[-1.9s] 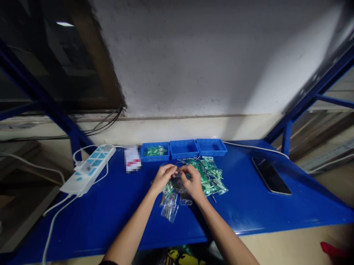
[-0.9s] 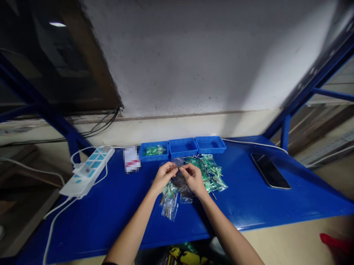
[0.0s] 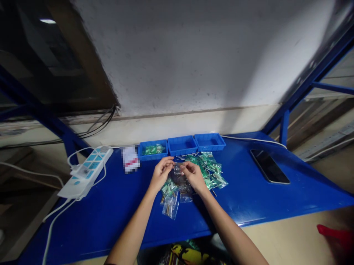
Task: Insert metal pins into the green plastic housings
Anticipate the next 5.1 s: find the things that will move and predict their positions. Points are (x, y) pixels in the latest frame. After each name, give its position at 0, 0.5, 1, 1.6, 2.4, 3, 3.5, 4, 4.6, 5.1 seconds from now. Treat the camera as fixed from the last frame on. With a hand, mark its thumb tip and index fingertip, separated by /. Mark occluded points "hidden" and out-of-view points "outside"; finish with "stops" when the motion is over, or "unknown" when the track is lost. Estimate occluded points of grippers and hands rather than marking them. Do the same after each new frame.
left hand: (174, 164)/(175, 160) (176, 165)/(176, 167) (177, 167)/(176, 170) (175, 170)/(176, 171) (179, 169)/(178, 169) (179, 170)/(177, 161) (178, 167)/(173, 159) (180, 169)/(177, 162) (181, 168)/(178, 162) (181, 168)/(180, 165)
right hand: (180, 166)/(181, 169) (180, 166)/(180, 170) (179, 169)/(177, 170) (177, 172)/(177, 174) (182, 165)/(182, 168) (182, 166)/(182, 163) (181, 172)/(180, 161) (182, 166)/(182, 168) (185, 166)/(184, 164) (182, 169)/(182, 162)

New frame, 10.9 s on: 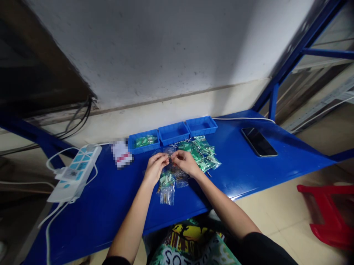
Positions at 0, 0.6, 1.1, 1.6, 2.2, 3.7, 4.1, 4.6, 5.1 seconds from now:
small clear plastic bag: (169, 155) (170, 158) (178, 132) (170, 131) stops
left hand: (169, 156)/(167, 156) (167, 155)/(165, 151) (164, 155)/(163, 148) (160, 159)/(164, 155) (162, 158)/(159, 154) (167, 154)/(166, 151) (167, 154)/(165, 154) (170, 158)/(169, 158) (167, 164)/(168, 163)
right hand: (171, 158)/(172, 159) (177, 157)/(171, 153) (182, 134)/(179, 134) (188, 138)/(187, 134) (181, 143)/(179, 141) (173, 153)/(172, 155) (173, 152)/(171, 154) (172, 156)/(172, 158) (172, 159)/(171, 160)

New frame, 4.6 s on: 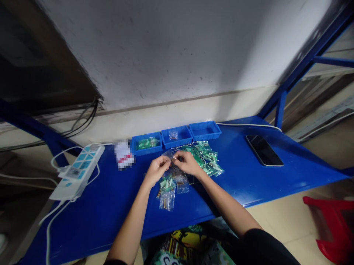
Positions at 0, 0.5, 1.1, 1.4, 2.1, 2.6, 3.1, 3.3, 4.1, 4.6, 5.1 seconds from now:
small clear plastic bag: (171, 157) (170, 160) (170, 155) (169, 157) (170, 157) (171, 155) (170, 156) (173, 160) (170, 157) (194, 118) (179, 135)
left hand: (172, 162)/(171, 162) (169, 168)/(170, 167) (170, 164)/(171, 163) (169, 164)/(169, 164) (170, 163)/(170, 161) (171, 161)/(171, 160) (170, 159)/(169, 159) (169, 161)/(168, 161) (167, 157)/(166, 156) (170, 163)/(170, 159) (169, 165)/(170, 158)
right hand: (174, 160)/(174, 162) (174, 163)/(173, 165) (175, 158)/(176, 161) (174, 161)/(174, 164) (175, 157)/(173, 158) (176, 156)/(175, 158) (174, 154)/(172, 156) (176, 150)/(173, 155) (173, 158)/(172, 151) (193, 125)/(191, 124) (191, 142)/(189, 141)

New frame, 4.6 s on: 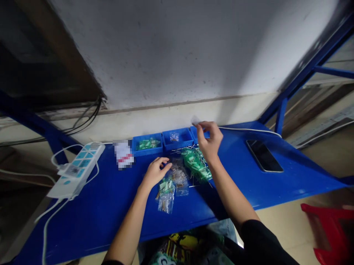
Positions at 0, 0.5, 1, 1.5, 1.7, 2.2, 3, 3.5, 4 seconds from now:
small clear plastic bag: (196, 121) (180, 137) stops
small clear plastic bag: hidden hidden (166, 160) (170, 157) (171, 159) (171, 161) (171, 162) (171, 160) (174, 159)
right hand: (195, 128)/(193, 126) (192, 144)/(190, 143) (183, 151)/(183, 153) (175, 157)/(174, 156) (175, 158)/(174, 161) (175, 158)/(173, 161) (173, 159)/(172, 159) (175, 156)/(173, 158) (176, 155)/(176, 158)

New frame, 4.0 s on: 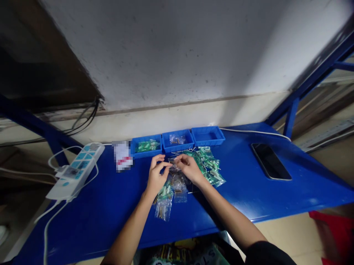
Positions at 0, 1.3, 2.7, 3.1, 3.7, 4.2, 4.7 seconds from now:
small clear plastic bag: (173, 163) (199, 132) hidden hidden hidden hidden hidden
left hand: (167, 165)/(171, 166) (174, 173)/(175, 167) (168, 167)/(169, 167) (169, 169)/(170, 171) (171, 169)/(170, 169) (165, 165)/(166, 164) (168, 167)/(170, 168)
right hand: (175, 160)/(175, 162) (199, 140)/(196, 135) (177, 165)/(177, 168) (178, 162)/(178, 165) (175, 165)/(175, 169) (174, 167)/(172, 170) (177, 168)/(171, 167)

